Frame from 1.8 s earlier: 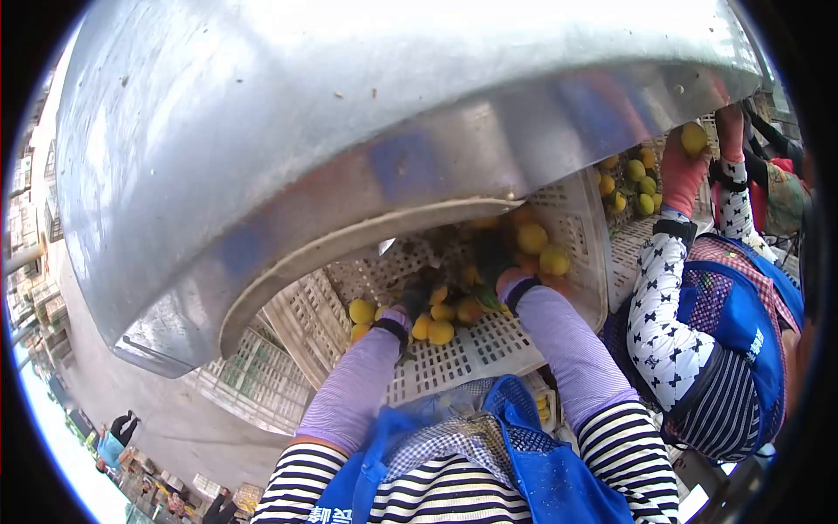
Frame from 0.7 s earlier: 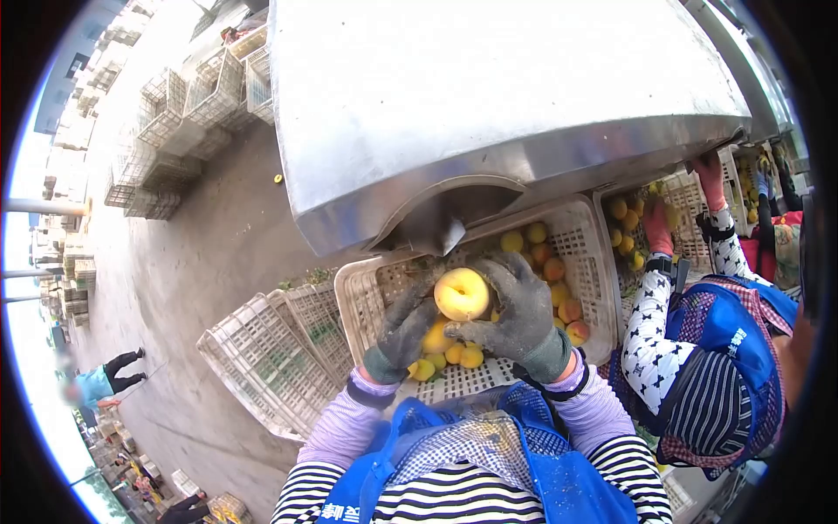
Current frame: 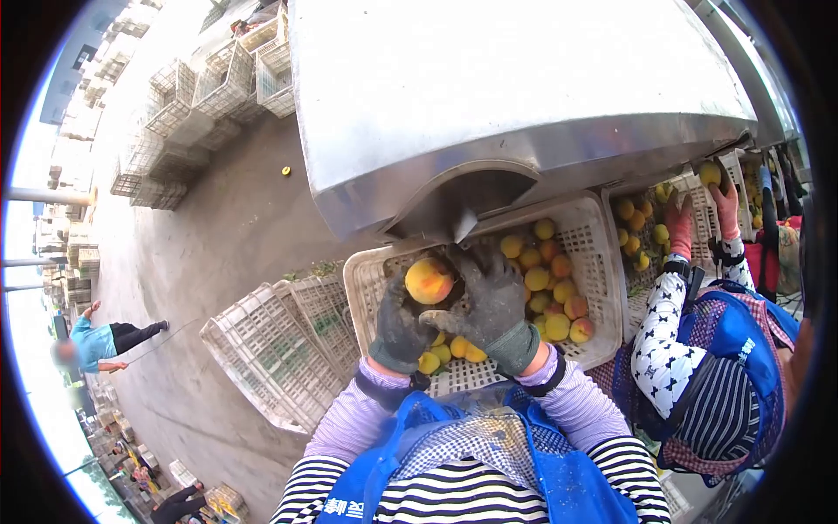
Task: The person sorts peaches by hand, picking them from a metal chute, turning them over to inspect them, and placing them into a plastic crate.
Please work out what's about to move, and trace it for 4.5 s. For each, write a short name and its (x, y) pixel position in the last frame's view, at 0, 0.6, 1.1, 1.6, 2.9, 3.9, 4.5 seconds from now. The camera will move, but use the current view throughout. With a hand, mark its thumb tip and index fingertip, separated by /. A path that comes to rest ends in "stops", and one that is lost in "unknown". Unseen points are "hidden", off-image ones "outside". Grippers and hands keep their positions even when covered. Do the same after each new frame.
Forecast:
yellow peach with red blush: (428, 280) (449, 250) hidden hidden hidden hidden hidden
yellow peach: hidden hidden hidden hidden (430, 336) (424, 288) (461, 257)
left hand: (447, 299)/(437, 261) (427, 282)/(436, 255) (445, 323)/(424, 307) (456, 310)/(437, 302) (423, 304)/(429, 272) (421, 280)/(426, 256) (433, 290)/(420, 258)
right hand: (432, 303)/(455, 250) (439, 271)/(468, 226) (491, 270)/(487, 253) (480, 288)/(483, 267) (439, 308)/(453, 241) (426, 218)/(451, 179) (450, 269)/(476, 229)

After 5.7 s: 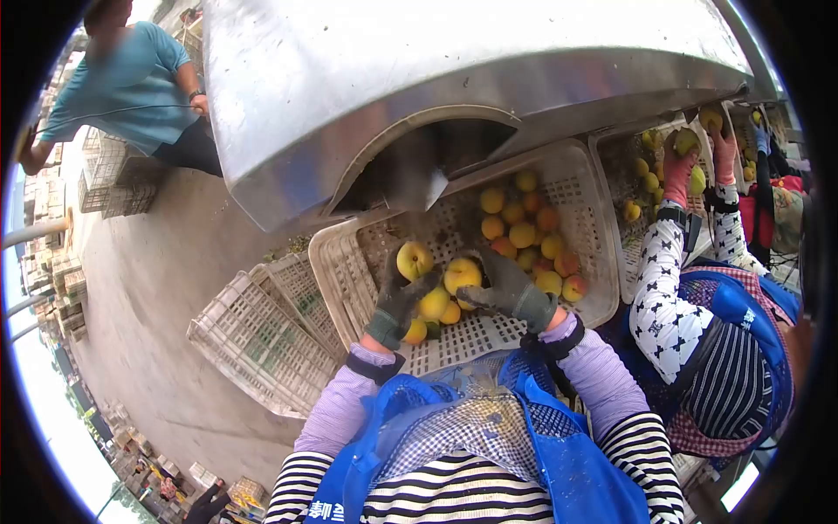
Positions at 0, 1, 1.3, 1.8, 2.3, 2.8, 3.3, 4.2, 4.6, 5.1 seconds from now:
creased yellow peach: (415, 261) (420, 255) (400, 170) hidden hidden hidden hidden hidden hidden hidden
large yellow peach: (433, 303) (433, 307) (433, 309) (438, 284) (424, 257) hidden hidden hidden hidden hidden
red and yellow peach: hidden hidden hidden hidden hidden hidden hidden (502, 297) (406, 184) hidden
yellow peach: hidden hidden hidden hidden hidden hidden hidden (447, 284) (364, 254) (429, 262)
yellow peach with red patch: hidden hidden hidden hidden hidden hidden hidden (462, 341) (387, 312) (417, 334)
left hand: (436, 277)/(413, 245) (444, 273)/(399, 236) (419, 269)/(388, 235) (395, 274)/(416, 233) (366, 252)/(423, 234) (434, 286)/(406, 276) (433, 309)/(428, 294) (458, 305)/(448, 268) (374, 271)/(360, 234) (399, 289)/(417, 238)
right hand: (459, 296)/(462, 254) (395, 297)/(427, 226) (395, 196)/(409, 150) (439, 319)/(448, 246) (415, 289)/(447, 217) (468, 202)/(468, 181) (462, 212)/(462, 199) (482, 337)/(521, 261) (393, 196)/(416, 148) (418, 304)/(442, 219)

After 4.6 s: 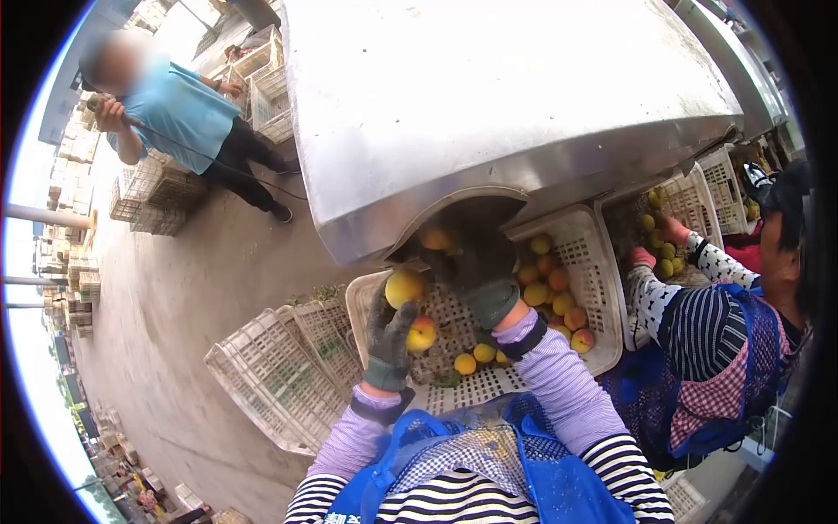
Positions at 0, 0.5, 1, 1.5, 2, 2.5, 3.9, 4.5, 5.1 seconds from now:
yellow peach: (405, 288) (453, 295) (440, 271) hidden hidden hidden hidden hidden hidden
yellow peach with red patch: (419, 333) (441, 348) (426, 328) (415, 310) hidden hidden hidden hidden hidden
red and yellow peach: hidden hidden hidden hidden hidden hidden (426, 300) (441, 245) hidden
orange-yellow peach: hidden hidden hidden hidden hidden hidden (433, 348) (430, 327) (445, 284)
left hand: (413, 300)/(401, 274) (431, 312)/(445, 278) (419, 296)/(427, 262) (419, 297)/(410, 264) (440, 308)/(435, 299) (489, 349)/(484, 329) (421, 319)/(414, 282) (398, 277)/(435, 279) (426, 294)/(426, 255)
right hand: (428, 247)/(447, 213) (444, 324)/(464, 264) (431, 302)/(452, 244) (422, 293)/(440, 245) (440, 226)/(446, 211) (497, 316)/(494, 307) (444, 336)/(443, 272) (431, 252)/(448, 217) (438, 304)/(456, 256)

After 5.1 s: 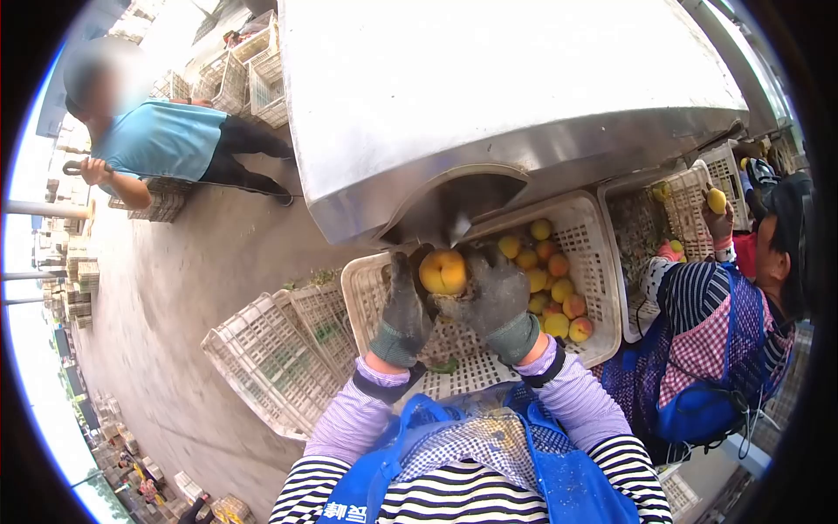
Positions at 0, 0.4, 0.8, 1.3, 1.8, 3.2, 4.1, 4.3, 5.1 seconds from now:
yellow peach: hidden hidden hidden hidden (448, 317) (440, 215) hidden hidden hidden
orange-red peach: hidden hidden hidden hidden hidden hidden hidden (500, 248) (449, 191)
yellow peach: hidden hidden hidden hidden hidden hidden hidden (479, 281) (423, 288)
left hand: (423, 281)/(424, 241) (416, 269)/(441, 273) (474, 268)/(471, 273) (458, 257)/(459, 263) (440, 281)/(467, 274) (416, 269)/(436, 251) (491, 247)/(487, 243) (484, 254)/(489, 252) (410, 272)/(431, 259)
right hand: (434, 292)/(454, 242) (494, 231)/(502, 211) (535, 204)/(538, 202) (502, 252)/(499, 244) (471, 305)/(476, 257) (438, 236)/(453, 196) (521, 234)/(529, 212) (501, 263)/(501, 228) (443, 231)/(463, 185)

